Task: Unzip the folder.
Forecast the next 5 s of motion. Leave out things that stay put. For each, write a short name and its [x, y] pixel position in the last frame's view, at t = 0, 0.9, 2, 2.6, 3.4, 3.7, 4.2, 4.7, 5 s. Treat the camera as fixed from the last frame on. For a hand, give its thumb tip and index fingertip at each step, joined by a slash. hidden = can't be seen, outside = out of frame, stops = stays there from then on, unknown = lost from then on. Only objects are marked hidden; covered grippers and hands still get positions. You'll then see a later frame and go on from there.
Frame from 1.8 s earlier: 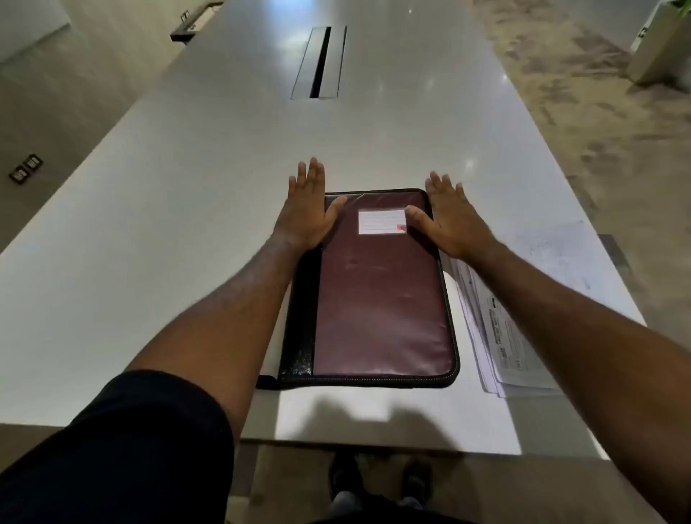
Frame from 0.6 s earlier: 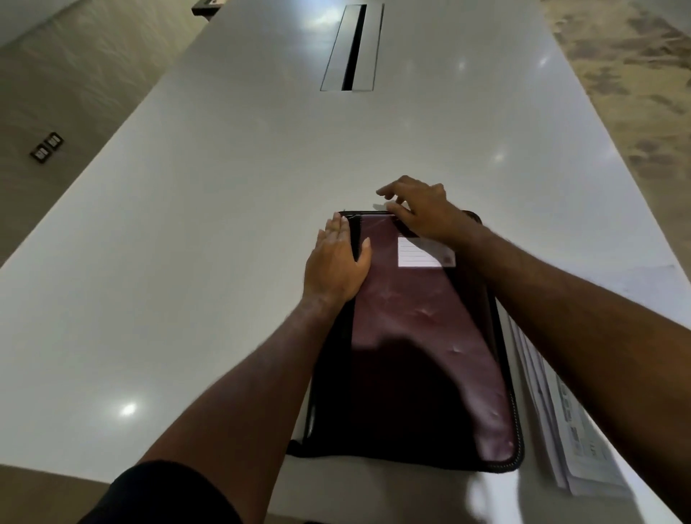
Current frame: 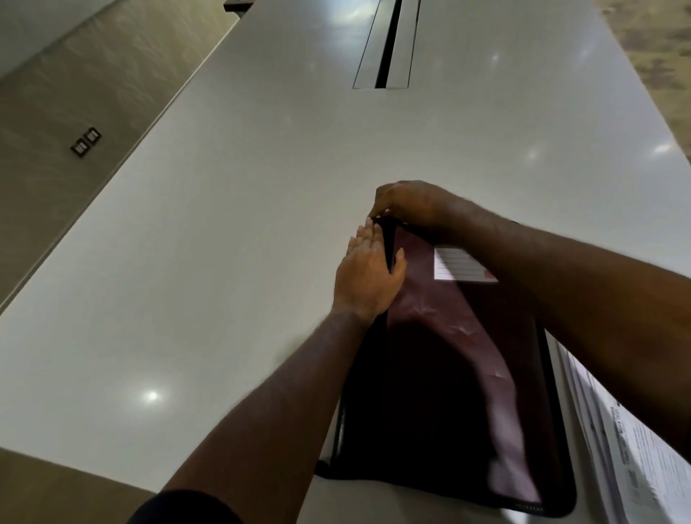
left hand: [398, 249]/[373, 223] [399, 249]/[370, 221] [398, 248]/[372, 221] [396, 249]/[371, 222] [449, 226]/[432, 211] [497, 220]/[475, 224] stops
right hand: [387, 220]/[370, 221] [394, 207]/[391, 209] [467, 215]/[467, 215] [521, 222]/[521, 225] [532, 235]/[528, 236] [530, 235]/[528, 239] [538, 240]/[535, 245] [551, 262]/[548, 264] [556, 279]/[554, 281]

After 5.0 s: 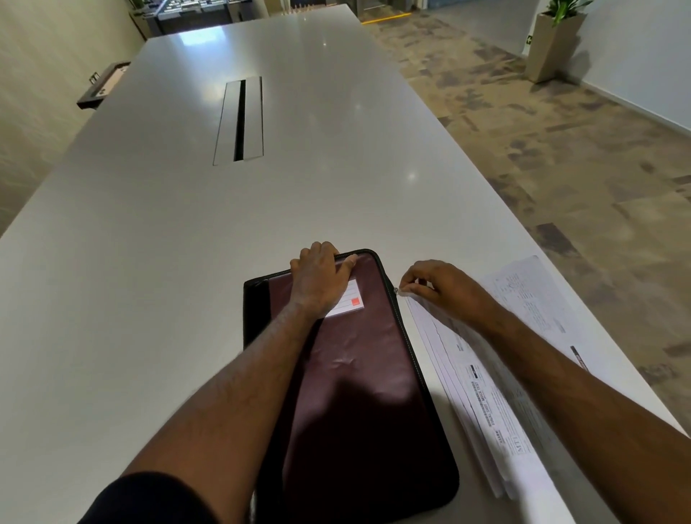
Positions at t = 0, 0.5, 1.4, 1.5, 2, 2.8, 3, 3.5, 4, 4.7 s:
maroon zip folder with black trim: [338, 373] [338, 374] [334, 383] [333, 384] [332, 381] [338, 390] [338, 392] [341, 395] stops
left hand: [352, 254]/[335, 260] [352, 255]/[334, 262] [355, 257]/[336, 260] [355, 257]/[336, 259] [356, 258]/[337, 258] [420, 387]/[415, 390] [448, 475]/[433, 494] [454, 515]/outside [454, 520]/outside [424, 522]/outside
right hand: [403, 288]/[404, 290] [411, 320]/[411, 321] [454, 423]/[448, 424] [459, 433]/[452, 436] [464, 489]/[464, 482] [460, 514]/[460, 512] [461, 516]/[455, 508] [463, 518]/[457, 516] [472, 523]/[456, 521] [459, 496]/[435, 478]

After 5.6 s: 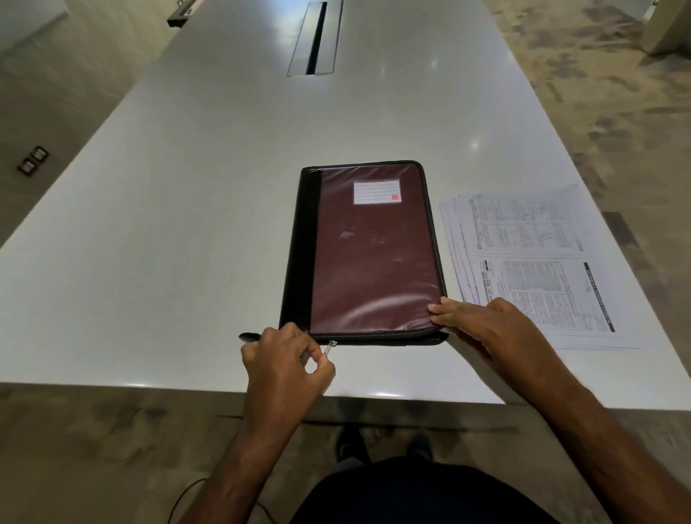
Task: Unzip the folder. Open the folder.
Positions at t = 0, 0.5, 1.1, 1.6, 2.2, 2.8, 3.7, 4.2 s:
maroon zip folder with black trim: [364, 248] [363, 248] [362, 248] [363, 248] [365, 248] [333, 222] [249, 245] [282, 259]
left hand: [321, 358]/[317, 364] [271, 368]/[267, 373] [256, 360]/[252, 365] [301, 273]/[285, 253] [338, 232]/[300, 206] [314, 166]/[305, 161] [142, 156]/[138, 128] [162, 233]/[168, 218]
right hand: [459, 340]/[435, 317] [458, 340]/[433, 321] [459, 345]/[436, 321] [441, 279]/[444, 264] [424, 235]/[423, 239] [381, 132]/[368, 143] [188, 167]/[185, 157] [260, 226]/[277, 197]

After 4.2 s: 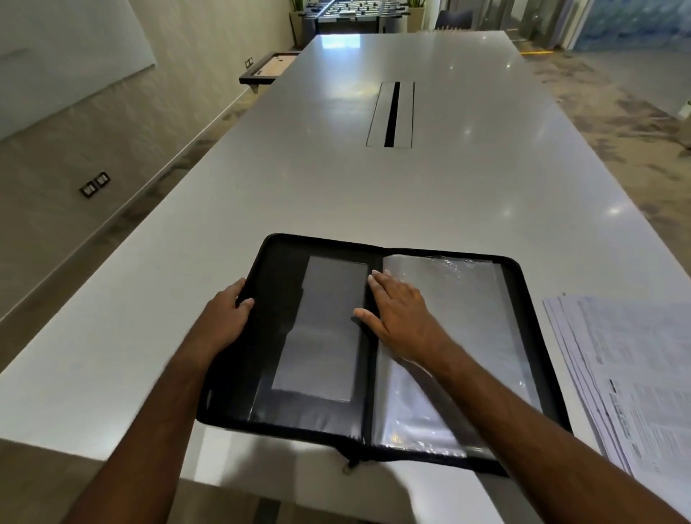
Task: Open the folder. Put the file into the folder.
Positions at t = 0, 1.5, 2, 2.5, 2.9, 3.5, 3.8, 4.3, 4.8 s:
stack of printed papers: [632, 389] [632, 389] [632, 389] [658, 402] [667, 405] [685, 377] outside outside outside
left hand: [250, 300]/[255, 283] [518, 308]/[488, 269] [605, 344]/[572, 312] [617, 353]/[571, 319] [636, 350]/[581, 315] [649, 347]/[647, 322] outside outside outside
right hand: [358, 308]/[372, 276] [628, 341]/[642, 310] [666, 362]/[682, 343] [650, 368]/[675, 332] [649, 367]/[679, 337] outside outside outside outside

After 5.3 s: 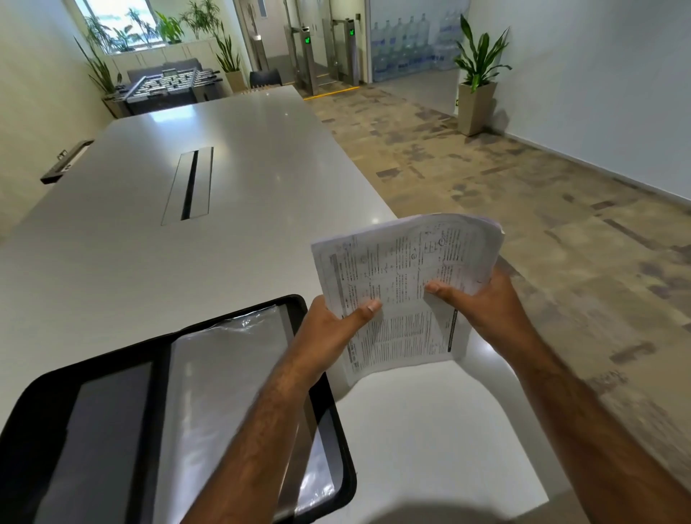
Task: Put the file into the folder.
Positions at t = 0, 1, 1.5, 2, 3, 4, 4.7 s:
maroon zip folder with black trim: [158, 436] [158, 436] [158, 436] [158, 436] [178, 448] [183, 420] [187, 383]
stack of printed papers: [402, 294] [400, 304] [363, 333] [317, 370] [269, 372] [307, 359] [321, 371]
left hand: [378, 293]/[376, 274] [373, 319]/[369, 300] [340, 335]/[337, 312] [266, 363]/[257, 353] [45, 431]/outside [104, 336]/[67, 327] [177, 278]/[155, 242]
right hand: [434, 282]/[441, 257] [425, 304]/[429, 279] [387, 314]/[392, 292] [333, 353]/[339, 333] [282, 356]/[287, 338] [317, 348]/[327, 329] [331, 353]/[339, 332]

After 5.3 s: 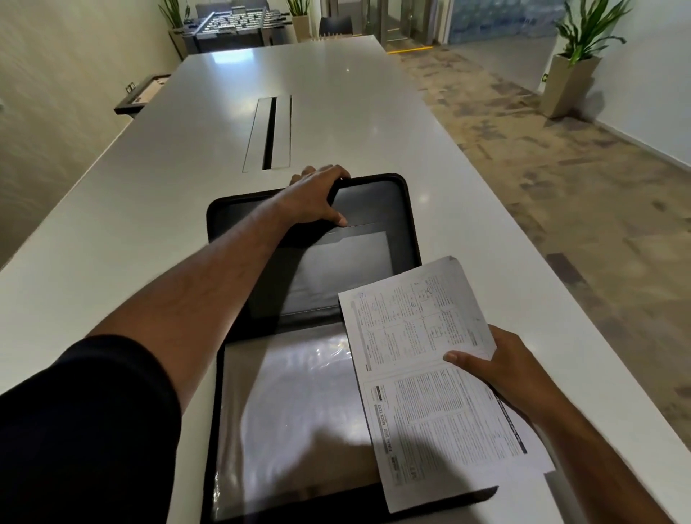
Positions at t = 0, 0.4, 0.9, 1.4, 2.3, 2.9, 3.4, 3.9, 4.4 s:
maroon zip folder with black trim: [313, 322] [316, 325] [332, 324] [332, 324] [335, 323] [337, 327] stops
stack of printed papers: [432, 375] [430, 372] [446, 375] [485, 374] [552, 383] [576, 402] [544, 409] [517, 402] [514, 406]
left hand: [348, 225]/[346, 180] [352, 228]/[352, 184] [375, 255]/[373, 227] [397, 345]/[391, 336] [427, 365]/[421, 371] [413, 349]/[413, 364] [415, 344]/[416, 361] [418, 348]/[419, 361] [417, 333]/[420, 347]
right hand: [449, 352]/[454, 333] [447, 351]/[450, 326] [463, 350]/[469, 322] [510, 344]/[503, 327] [570, 348]/[567, 325] [577, 355]/[558, 331] [527, 361]/[504, 339] [479, 331]/[475, 325] [474, 351]/[464, 334]

